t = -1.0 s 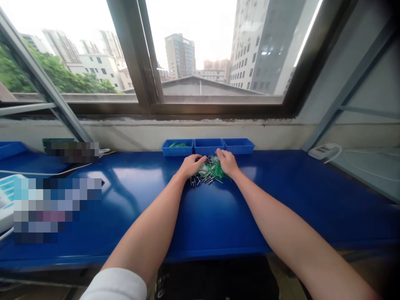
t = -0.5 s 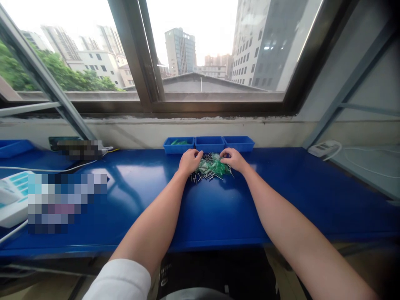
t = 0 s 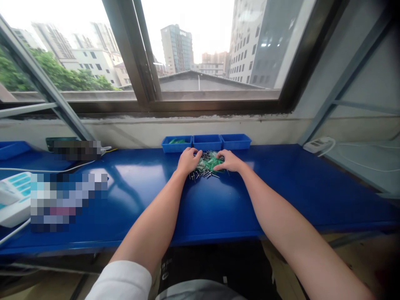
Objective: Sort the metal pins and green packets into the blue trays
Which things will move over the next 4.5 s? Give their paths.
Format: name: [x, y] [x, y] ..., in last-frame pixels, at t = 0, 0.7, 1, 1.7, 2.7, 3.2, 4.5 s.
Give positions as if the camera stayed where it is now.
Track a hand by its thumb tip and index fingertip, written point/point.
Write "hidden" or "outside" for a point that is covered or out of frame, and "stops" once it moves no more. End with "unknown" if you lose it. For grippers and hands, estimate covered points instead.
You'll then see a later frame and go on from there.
green plastic packet: [213, 158] [210, 153] [211, 152] [201, 144] [182, 140] stops
left hand: [201, 151]/[200, 154] [210, 157]/[209, 154] [207, 155]/[208, 155] [198, 146]/[197, 144] [194, 152]/[195, 150] [202, 158]/[203, 156] [206, 153]/[202, 143]
right hand: [214, 170]/[216, 160] [210, 155]/[210, 150] [213, 155]/[213, 153] [214, 146]/[215, 146] [217, 156]/[218, 152] [211, 159]/[218, 153] [208, 153]/[211, 150]

